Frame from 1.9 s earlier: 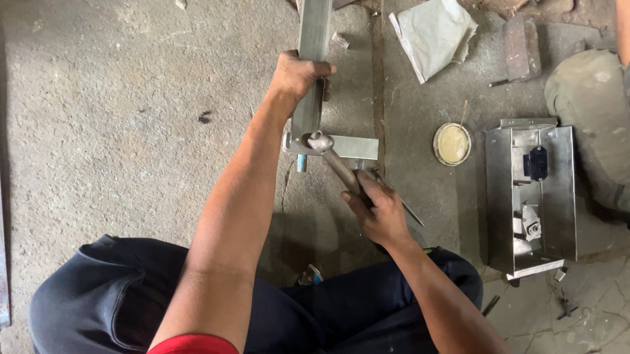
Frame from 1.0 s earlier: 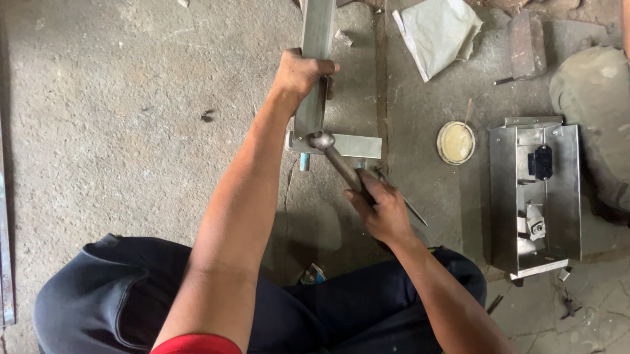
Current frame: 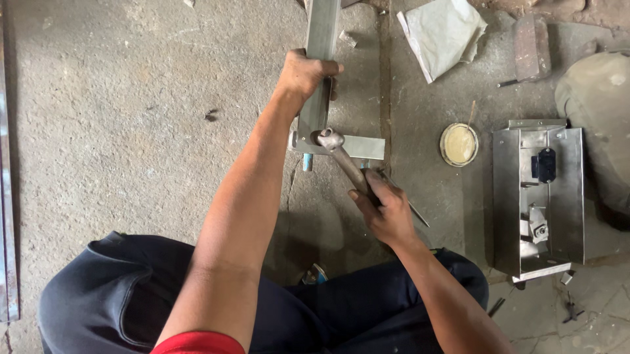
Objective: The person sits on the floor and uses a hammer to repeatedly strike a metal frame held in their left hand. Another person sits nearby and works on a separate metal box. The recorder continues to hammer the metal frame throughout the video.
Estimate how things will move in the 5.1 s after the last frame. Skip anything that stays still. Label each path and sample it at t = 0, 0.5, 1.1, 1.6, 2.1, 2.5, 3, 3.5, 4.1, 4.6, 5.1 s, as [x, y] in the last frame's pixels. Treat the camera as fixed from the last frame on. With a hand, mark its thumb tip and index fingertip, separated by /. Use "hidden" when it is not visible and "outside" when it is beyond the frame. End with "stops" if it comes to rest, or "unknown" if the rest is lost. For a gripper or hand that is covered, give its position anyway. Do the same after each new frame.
ball-peen hammer: [349, 168] [347, 169] [351, 169] [339, 172] [338, 173] [336, 174] [336, 174] [341, 173] [338, 176] [352, 180] [352, 182]
left hand: [339, 67]/[332, 73] [338, 67]/[332, 73] [338, 68]/[331, 73] [334, 70]/[326, 73] [334, 74]/[327, 73] [332, 75]/[324, 74] [332, 76]/[323, 74] [333, 77]/[324, 76] [334, 76]/[326, 74] [346, 79]/[338, 80] [346, 80]/[340, 85]
right hand: [351, 193]/[361, 174] [351, 194]/[359, 175] [351, 193]/[362, 172] [346, 200]/[356, 176] [343, 200]/[353, 175] [342, 202]/[351, 176] [341, 202]/[351, 176] [343, 200]/[355, 175] [343, 202]/[353, 177] [354, 204]/[366, 182] [355, 205]/[364, 184]

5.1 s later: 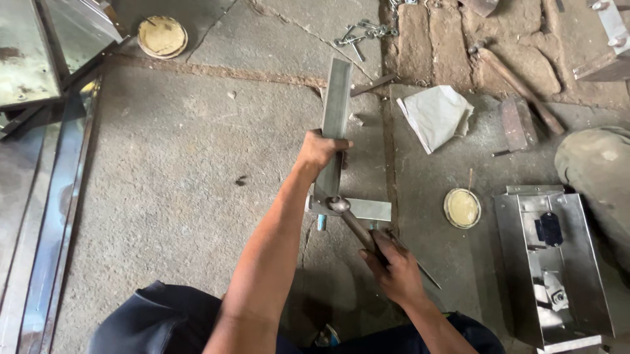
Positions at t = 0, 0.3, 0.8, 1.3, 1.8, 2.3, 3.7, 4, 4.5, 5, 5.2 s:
ball-peen hammer: [359, 231] [359, 220] [351, 222] stops
L-shaped metal frame: [332, 154] [324, 143] stops
left hand: [349, 144]/[344, 148] [342, 133]/[337, 138] stops
right hand: [363, 252]/[370, 233] [360, 243]/[369, 224] [352, 243]/[361, 223] stops

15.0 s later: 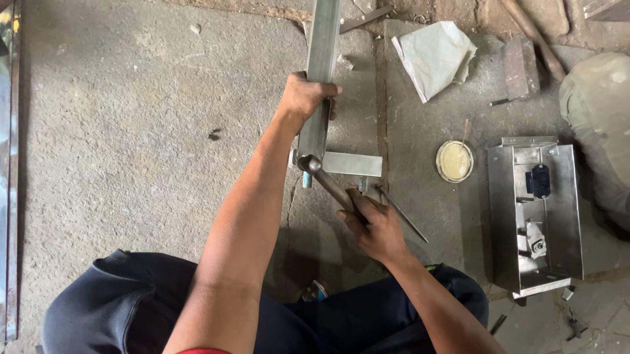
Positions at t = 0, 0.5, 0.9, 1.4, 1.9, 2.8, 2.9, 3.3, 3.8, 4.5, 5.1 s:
ball-peen hammer: [338, 191] [337, 193] [340, 193] [343, 192] [355, 187] [369, 189] [354, 180] [349, 183] [346, 187] [343, 186] [371, 199]
right hand: [341, 214]/[350, 188] [341, 216]/[349, 189] [345, 215]/[353, 189] [349, 215]/[358, 190] [355, 209]/[366, 192] [358, 206]/[365, 186] [357, 205]/[366, 185] [354, 208]/[363, 187] [356, 213]/[366, 194] stops

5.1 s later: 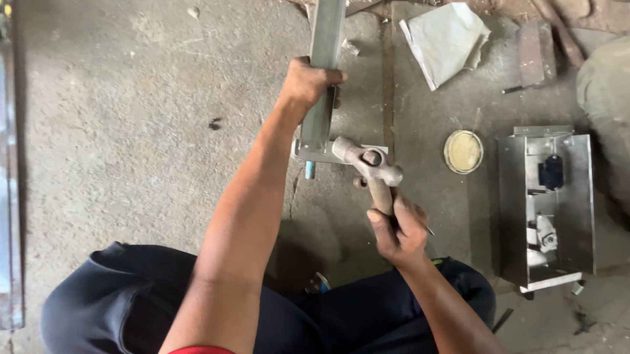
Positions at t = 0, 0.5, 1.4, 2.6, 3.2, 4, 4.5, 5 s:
ball-peen hammer: [380, 194] [350, 176] [294, 196] [343, 195] [347, 197] [376, 180] [371, 176] [366, 176]
L-shaped metal frame: [322, 86] [318, 87] [261, 108] [319, 107] [323, 106] [338, 83] stops
left hand: [341, 76]/[334, 79] [340, 76]/[334, 80] [281, 96]/[275, 102] [342, 98]/[332, 100] [346, 98]/[336, 98] [360, 72]/[354, 76] [358, 74]/[352, 82] [360, 76]/[353, 82]
right hand: [362, 205]/[372, 186] [360, 206]/[369, 190] [312, 227]/[316, 202] [352, 225]/[358, 200] [355, 227]/[365, 200] [373, 202]/[387, 180] stops

